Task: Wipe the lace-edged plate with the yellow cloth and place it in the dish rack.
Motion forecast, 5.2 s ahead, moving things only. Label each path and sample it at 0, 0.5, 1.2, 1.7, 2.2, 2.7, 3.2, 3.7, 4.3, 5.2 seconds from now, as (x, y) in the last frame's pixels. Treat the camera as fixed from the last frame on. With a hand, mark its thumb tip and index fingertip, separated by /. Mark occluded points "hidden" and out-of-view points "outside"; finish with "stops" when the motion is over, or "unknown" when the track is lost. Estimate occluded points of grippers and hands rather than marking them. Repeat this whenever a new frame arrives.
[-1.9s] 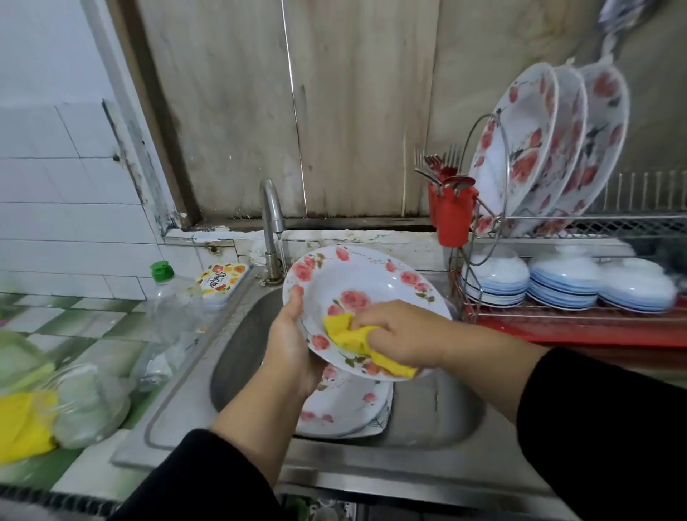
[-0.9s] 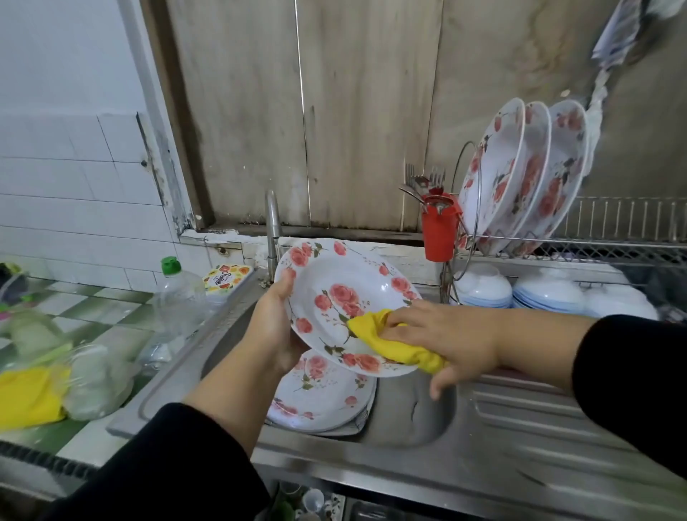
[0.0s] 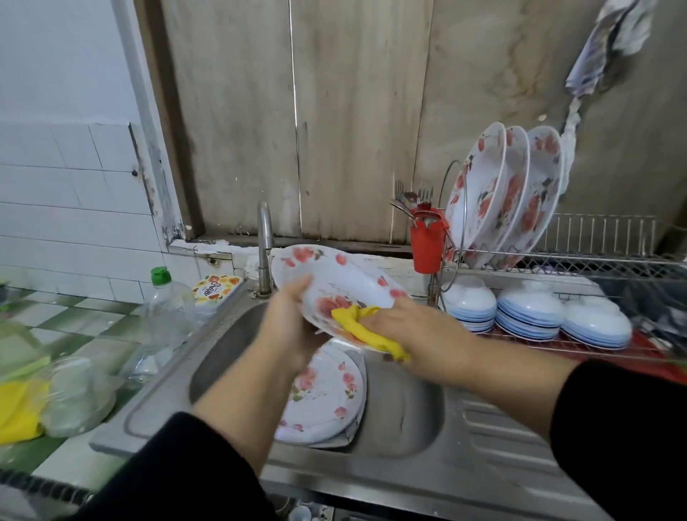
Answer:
yellow cloth: (363, 328) (365, 334) (363, 333) (413, 333) (410, 349) (349, 336) (350, 283) (385, 314) (323, 284) (388, 345)
deep rose-patterned plate: (341, 295) (344, 298) (341, 298) (363, 310) (305, 328) (311, 338) (332, 329) (324, 314) (332, 339) (336, 293)
left hand: (315, 279)/(338, 284) (294, 275)/(316, 272) (288, 267)/(317, 273) (305, 308)/(308, 325) (244, 320)/(243, 317) (266, 306)/(273, 307) (268, 277)/(288, 282) (256, 281)/(273, 286) (283, 261)/(307, 280) (290, 288)/(308, 285)
right hand: (379, 351)/(349, 322) (391, 351)/(355, 325) (398, 354)/(357, 328) (377, 306)/(378, 288) (398, 323)/(395, 331) (357, 352)/(349, 326) (328, 285)/(330, 256) (380, 280)/(369, 279) (309, 266)/(292, 240) (387, 315)/(382, 326)

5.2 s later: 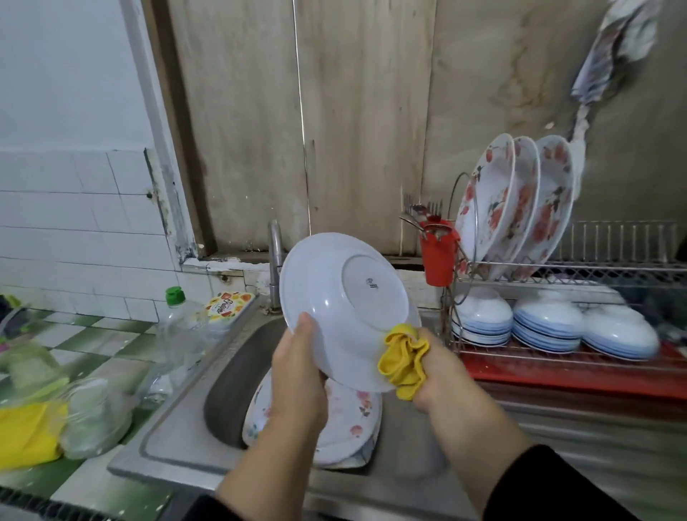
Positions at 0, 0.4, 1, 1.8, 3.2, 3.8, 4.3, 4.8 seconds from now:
yellow cloth: (403, 361) (386, 374) (395, 388) (431, 375) (416, 378) (524, 223) (557, 160) (538, 168)
deep rose-patterned plate: (349, 309) (352, 306) (398, 319) (368, 329) (500, 346) outside outside (597, 184)
left hand: (303, 307)/(321, 303) (311, 315)/(330, 324) (370, 336)/(396, 344) (402, 347)/(423, 345) (391, 328)/(426, 329) (489, 179)/(524, 191) (545, 110)/(583, 112) (530, 116)/(553, 119)
right hand: (401, 330)/(396, 342) (391, 345)/(381, 360) (388, 358)/(361, 364) (427, 300)/(377, 321) (606, 438)/(581, 385) outside outside (593, 182)/(614, 136)

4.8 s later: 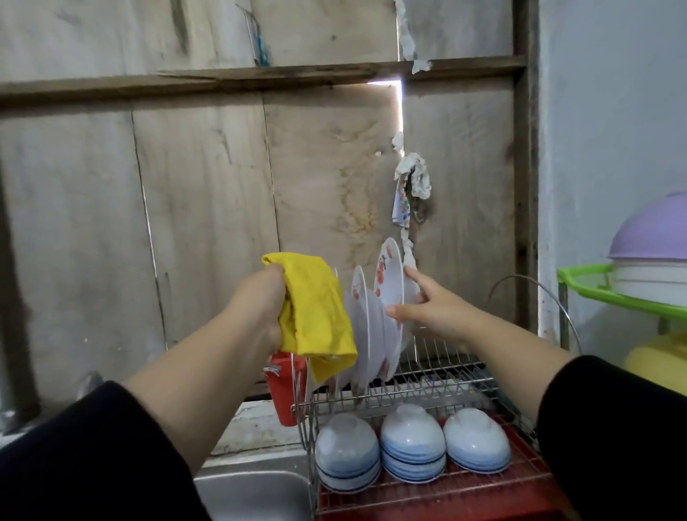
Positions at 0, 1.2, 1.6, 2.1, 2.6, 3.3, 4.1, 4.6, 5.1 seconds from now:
yellow cloth: (315, 312) (255, 413) outside outside outside outside outside outside outside
deep rose-patterned plate: (392, 309) (343, 387) stops
left hand: (297, 267)/(316, 269) (213, 343)/(229, 336) (130, 463)/(139, 454) outside outside outside outside outside (107, 507)/(127, 479)
right hand: (382, 310)/(400, 265) (280, 353)/(259, 350) (174, 457)/(172, 442) outside/(182, 514) outside outside outside outside outside/(219, 515)

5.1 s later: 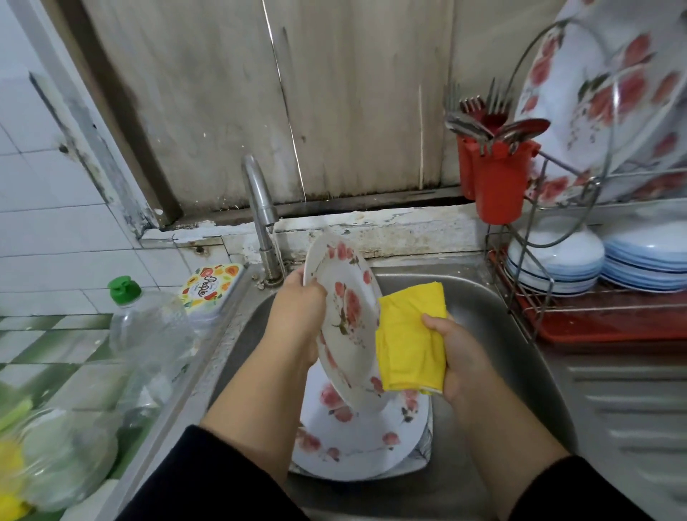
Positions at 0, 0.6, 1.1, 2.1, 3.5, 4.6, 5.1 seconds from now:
yellow cloth: (411, 338) (380, 325) (360, 321) (355, 325) (434, 367) (495, 365) (483, 368)
flat rose-patterned plate: (346, 320) (393, 340) (407, 356) (410, 356) (408, 323) (418, 307) (436, 290)
left hand: (318, 284)/(325, 262) (330, 309)/(351, 317) (322, 332)/(361, 330) (324, 332)/(361, 328) (328, 311)/(354, 301) (345, 303)/(370, 289) (400, 333)/(429, 336)
right hand: (415, 314)/(410, 303) (360, 304)/(369, 272) (344, 363)/(353, 310) (368, 359)/(342, 322) (483, 405)/(422, 357) (569, 408)/(470, 348) (522, 407)/(442, 334)

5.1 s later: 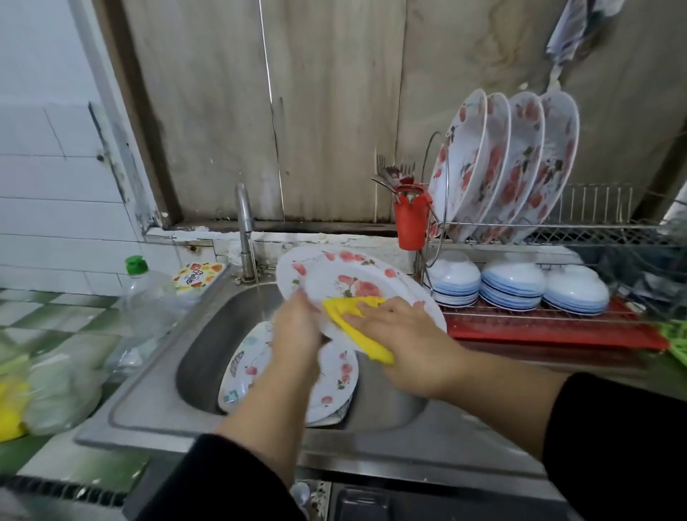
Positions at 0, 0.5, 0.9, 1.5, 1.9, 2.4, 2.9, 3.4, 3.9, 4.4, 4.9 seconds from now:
yellow cloth: (356, 325) (351, 307) (422, 322) (340, 286) (340, 285) (345, 239) (347, 331) (365, 340) (376, 315) (380, 334) (328, 369)
flat rose-patterned plate: (360, 292) (333, 275) (358, 295) (306, 320) (289, 304) (311, 302) (307, 254) (343, 266) (387, 274) (321, 291) (292, 291)
left hand: (313, 301)/(329, 304) (321, 273)/(341, 276) (290, 315)/(304, 329) (231, 299)/(241, 302) (225, 275)/(234, 284) (256, 258)/(267, 271) (264, 264)/(276, 273) (307, 251)/(327, 283) (370, 321)/(372, 342) (295, 334)/(314, 313) (306, 327)/(329, 325)
right hand: (376, 350)/(336, 304) (358, 320)/(322, 284) (401, 276)/(393, 271) (316, 269)/(325, 241) (321, 292)/(329, 258) (329, 199)/(325, 198) (335, 302)/(323, 305) (352, 302)/(331, 309) (364, 288)/(326, 313) (383, 269)/(340, 257) (344, 304)/(312, 276)

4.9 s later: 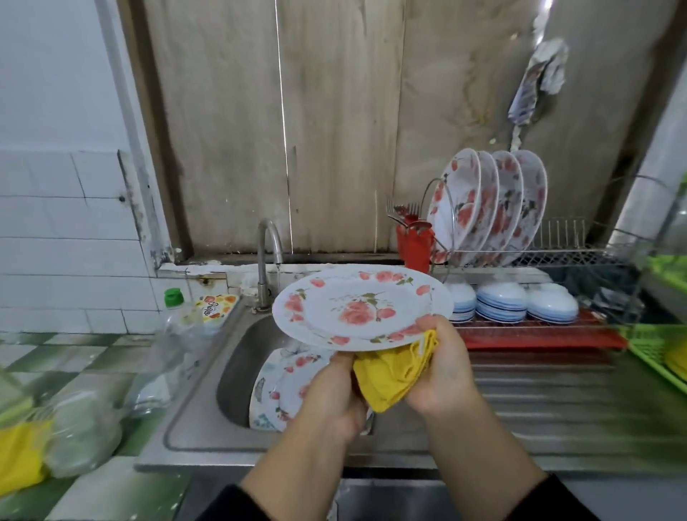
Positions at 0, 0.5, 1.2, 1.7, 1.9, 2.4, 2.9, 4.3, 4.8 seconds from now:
yellow cloth: (391, 371) (386, 364) (495, 251) (522, 177) (512, 179) (508, 190) (511, 197) (392, 339) (341, 357)
flat rose-patterned plate: (362, 307) (447, 318) outside (642, 162) (605, 164) (553, 194) (555, 197) (547, 207) hidden
left hand: (362, 339)/(381, 336) (368, 316)/(397, 312) (464, 218)/(473, 225) (507, 137)/(504, 145) (502, 140)/(494, 149) (500, 150)/(488, 161) (501, 158)/(489, 170) (357, 311)/(366, 336) unknown
right hand: (405, 315)/(377, 295) (494, 358)/(484, 334) outside (677, 158)/(655, 151) (627, 154)/(609, 149) (565, 192)/(563, 165) (564, 196)/(559, 167) (390, 318)/(387, 309) (339, 346)/(345, 334)

